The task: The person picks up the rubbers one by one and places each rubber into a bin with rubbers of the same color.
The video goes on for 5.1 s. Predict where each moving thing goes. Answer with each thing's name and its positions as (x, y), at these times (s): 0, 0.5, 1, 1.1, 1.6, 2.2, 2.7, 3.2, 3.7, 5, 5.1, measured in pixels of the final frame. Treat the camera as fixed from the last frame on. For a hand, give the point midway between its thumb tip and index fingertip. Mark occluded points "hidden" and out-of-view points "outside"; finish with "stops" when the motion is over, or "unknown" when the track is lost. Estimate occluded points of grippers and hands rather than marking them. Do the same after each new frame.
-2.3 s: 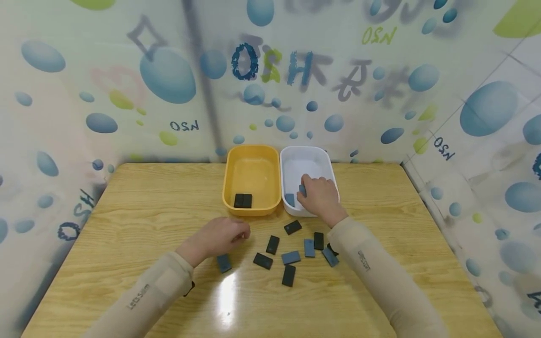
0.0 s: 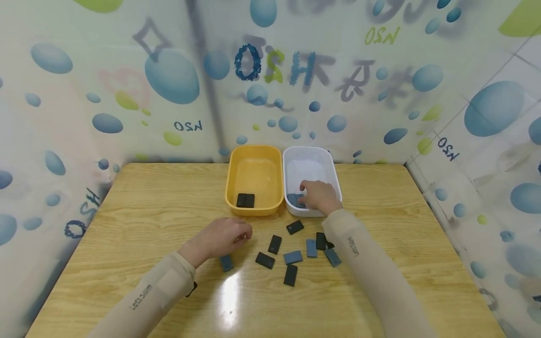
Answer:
black rubber: (265, 260) (265, 260) (265, 260) (265, 260) (265, 260) (266, 259) (265, 259) (262, 256) (263, 252) (262, 248) (262, 247)
left hand: (244, 241) (246, 242) (251, 245) (252, 246) (260, 256) (264, 260) (262, 260) (259, 257) (259, 251) stops
right hand: (295, 196) (300, 196) (298, 207) (298, 211) (293, 232) stops

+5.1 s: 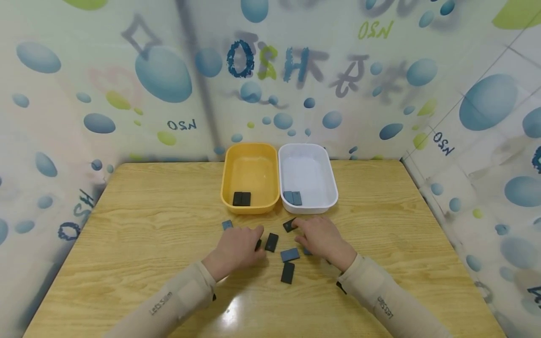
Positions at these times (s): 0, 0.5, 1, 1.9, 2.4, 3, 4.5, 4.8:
black rubber: (258, 245) (257, 237) (257, 224) (255, 191) (256, 184) (257, 189) (258, 195) (257, 196)
left hand: (256, 247) (253, 239) (255, 226) (254, 190) (254, 186) (253, 190) (252, 198) (251, 198)

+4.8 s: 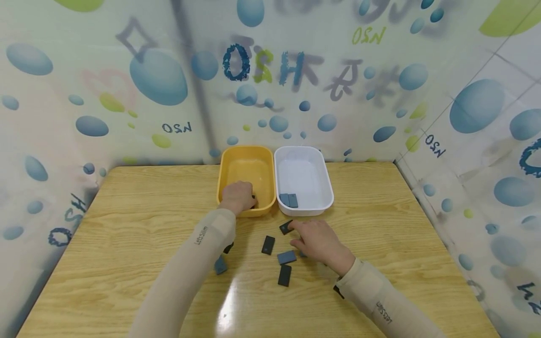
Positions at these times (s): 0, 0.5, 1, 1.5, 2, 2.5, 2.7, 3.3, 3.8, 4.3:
left hand: (247, 201) (247, 194) (247, 191) (248, 194) (247, 201) (241, 210) (239, 215) (239, 229) (235, 237) (230, 245)

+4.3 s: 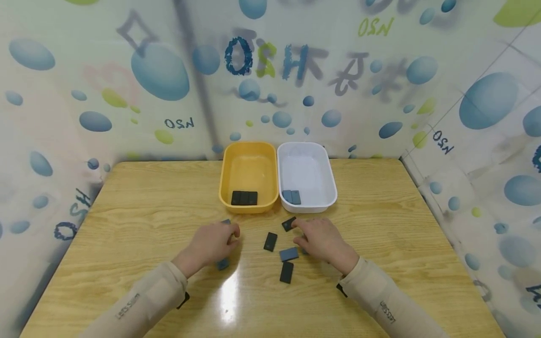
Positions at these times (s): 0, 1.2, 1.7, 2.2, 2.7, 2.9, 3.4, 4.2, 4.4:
black rubber: (270, 241) (270, 241) (270, 241) (269, 242) (269, 242) (269, 242) (270, 241) (280, 224) (281, 220)
left hand: (232, 241) (217, 240) (218, 242) (218, 241) (218, 241) (218, 241) stops
right hand: (289, 234) (268, 238) (265, 239) (262, 242) (261, 242) (262, 242) (262, 242) (272, 226) (274, 221)

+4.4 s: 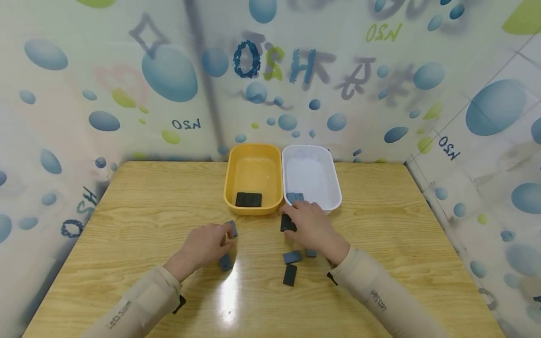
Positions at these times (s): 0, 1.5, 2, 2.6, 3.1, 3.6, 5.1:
black rubber: (286, 223) (267, 192) (265, 199) stops
right hand: (278, 224) (260, 193) (263, 195) (262, 197) (256, 197) (262, 196) (284, 234)

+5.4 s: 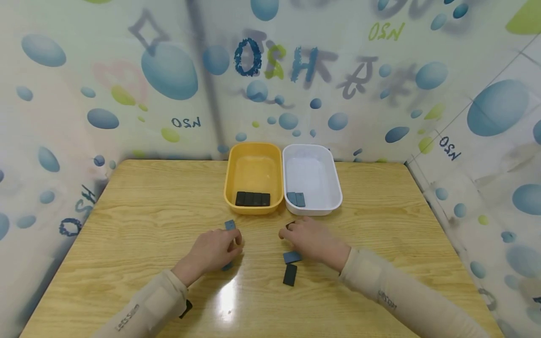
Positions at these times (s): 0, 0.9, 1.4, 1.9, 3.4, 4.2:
blue rubber: (292, 256) (292, 256) (287, 257) (286, 252) (301, 215) (313, 196)
right hand: (283, 242) (282, 255) (278, 256) (280, 253) (293, 215) (304, 197)

